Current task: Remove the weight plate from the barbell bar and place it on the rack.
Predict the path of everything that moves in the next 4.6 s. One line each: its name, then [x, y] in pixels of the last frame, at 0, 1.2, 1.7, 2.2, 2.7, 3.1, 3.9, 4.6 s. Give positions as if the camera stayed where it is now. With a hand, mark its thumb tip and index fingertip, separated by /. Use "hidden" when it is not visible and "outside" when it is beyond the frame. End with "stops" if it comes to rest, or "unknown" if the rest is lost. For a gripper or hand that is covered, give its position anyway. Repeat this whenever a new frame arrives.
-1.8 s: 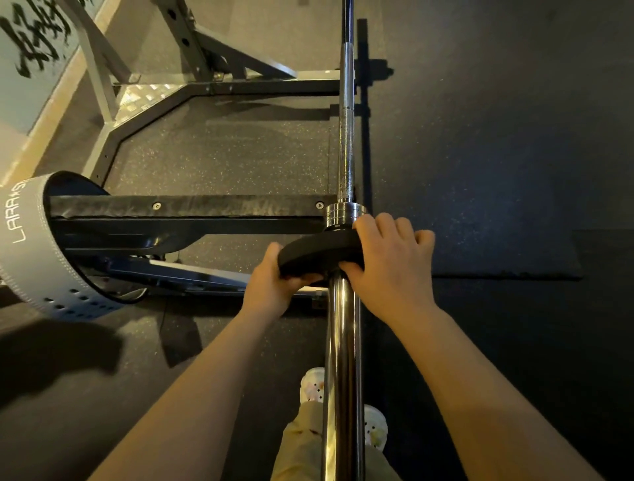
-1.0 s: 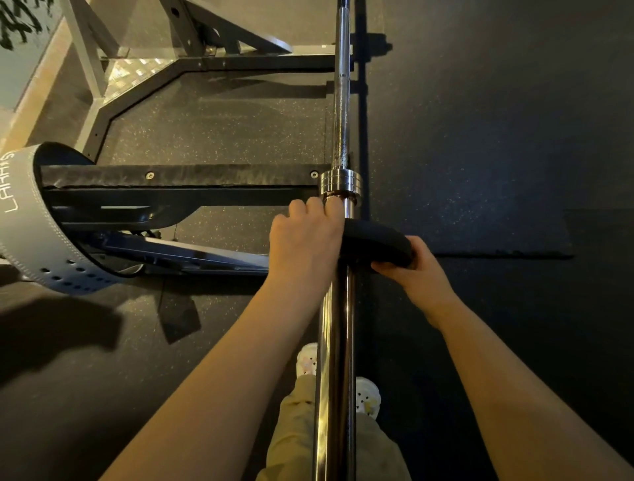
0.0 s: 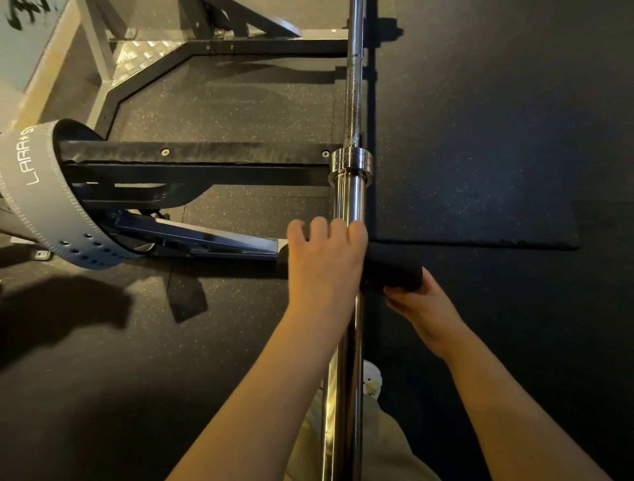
black 2.5 kg weight plate with red labels: [354, 266] [346, 295] [348, 303] [340, 320] [343, 339] [330, 351] [341, 368] [335, 440]
left hand: [354, 255]/[353, 225] [314, 298]/[301, 275] [313, 304]/[306, 275] [312, 330]/[292, 304] [322, 341]/[303, 310] [298, 363]/[288, 332] [327, 385]/[298, 344] [305, 462]/[282, 406]
right hand: [386, 294]/[390, 264] [372, 313]/[397, 282] [380, 324]/[402, 294] [352, 343]/[385, 309] [378, 362]/[406, 332] [343, 370]/[373, 334] [372, 389]/[406, 361] [363, 461]/[399, 418]

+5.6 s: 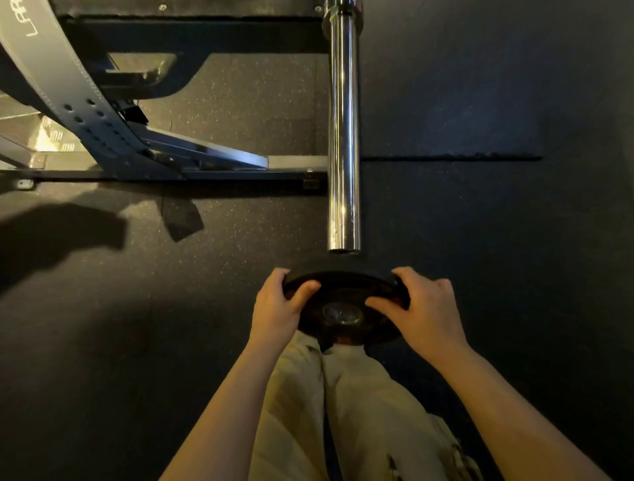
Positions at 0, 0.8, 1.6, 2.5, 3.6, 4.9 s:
black 2.5 kg weight plate with red labels: [345, 305] [217, 383] hidden hidden hidden hidden
left hand: [319, 277]/[304, 279] [165, 356]/[188, 355] unknown
right hand: [367, 298]/[380, 278] [231, 351]/[240, 329] unknown

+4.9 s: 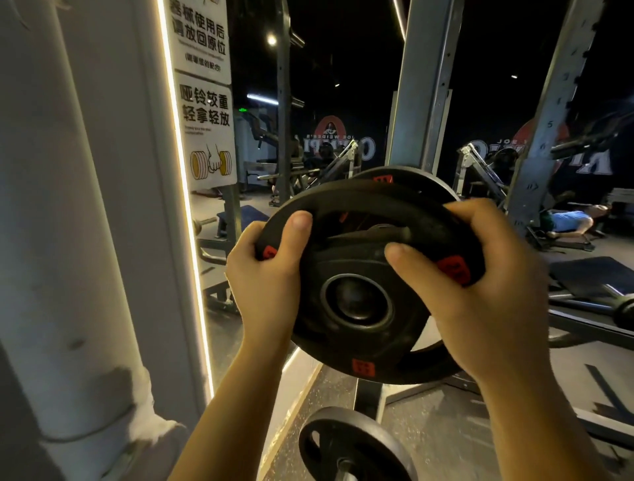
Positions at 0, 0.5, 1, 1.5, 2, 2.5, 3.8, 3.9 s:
black 2.5 kg weight plate with red labels: [362, 288] [362, 280] [362, 275] [368, 275] [367, 275] [370, 272] [370, 266] [373, 263]

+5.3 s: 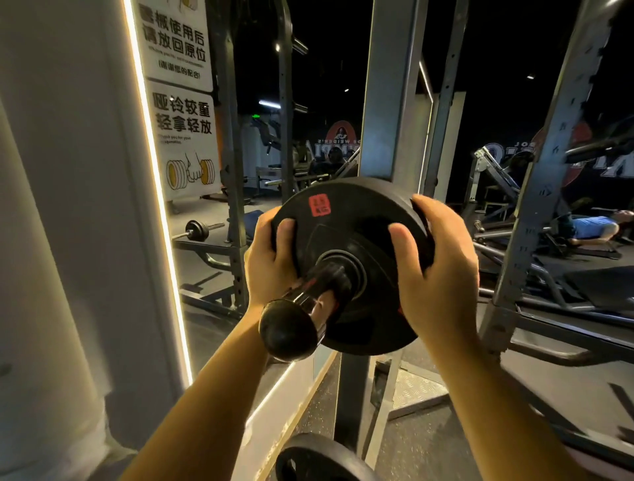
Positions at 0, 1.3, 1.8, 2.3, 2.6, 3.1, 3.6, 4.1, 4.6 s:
left hand: [288, 218]/[289, 212] outside outside unknown
right hand: [403, 219]/[412, 197] outside outside unknown

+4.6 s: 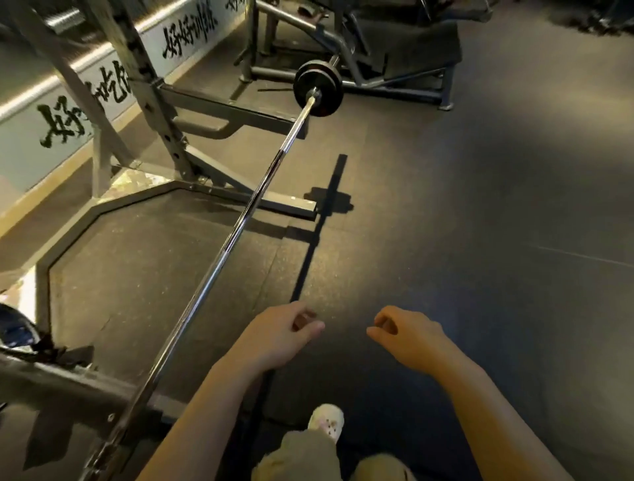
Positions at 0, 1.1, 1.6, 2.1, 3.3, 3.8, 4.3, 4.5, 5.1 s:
left hand: [323, 324]/[321, 313] [387, 120]/[388, 120] [382, 49]/[382, 52] [383, 23]/[383, 26] [316, 9]/[316, 11] [355, 29]/[353, 31] [346, 39]/[346, 47] [338, 57]/[342, 70] [324, 72]/[344, 92]
right hand: [367, 329]/[371, 324] [425, 112]/[421, 117] [410, 77]/[413, 81] [395, 42]/[398, 44] [321, 12]/[324, 15] [320, 29]/[321, 29] [315, 39]/[316, 37] [314, 42]/[313, 44] [319, 64]/[301, 82]

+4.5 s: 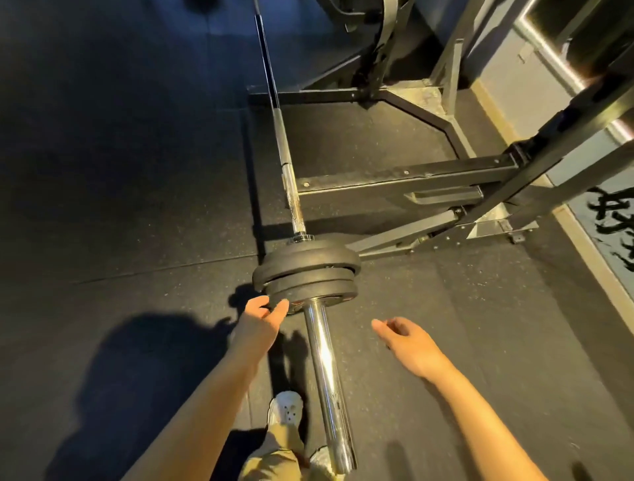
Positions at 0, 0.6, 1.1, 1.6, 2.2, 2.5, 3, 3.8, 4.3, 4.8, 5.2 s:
small black weight plate: [313, 296] [315, 295] [316, 294] [313, 298] [320, 305] [317, 309] [318, 315] [326, 319] [314, 333] [328, 342] [329, 342]
left hand: [283, 298]/[268, 297] [306, 277]/[251, 280] [308, 279]/[259, 275] [309, 286]/[261, 285] [322, 289]/[266, 282] [299, 295]/[262, 293] [305, 301]/[305, 305] [324, 300]/[320, 308] [271, 333]/[285, 333] [314, 333]/[306, 339] [320, 336]/[311, 341]
right hand: [371, 322]/[377, 337] [320, 271]/[351, 276] [327, 276]/[354, 271] [330, 283]/[353, 283] [346, 286]/[346, 291] [337, 306]/[345, 303] [335, 329]/[338, 300] [342, 326]/[350, 312] [310, 346]/[317, 323] [359, 342]/[349, 333] [362, 342]/[352, 329]

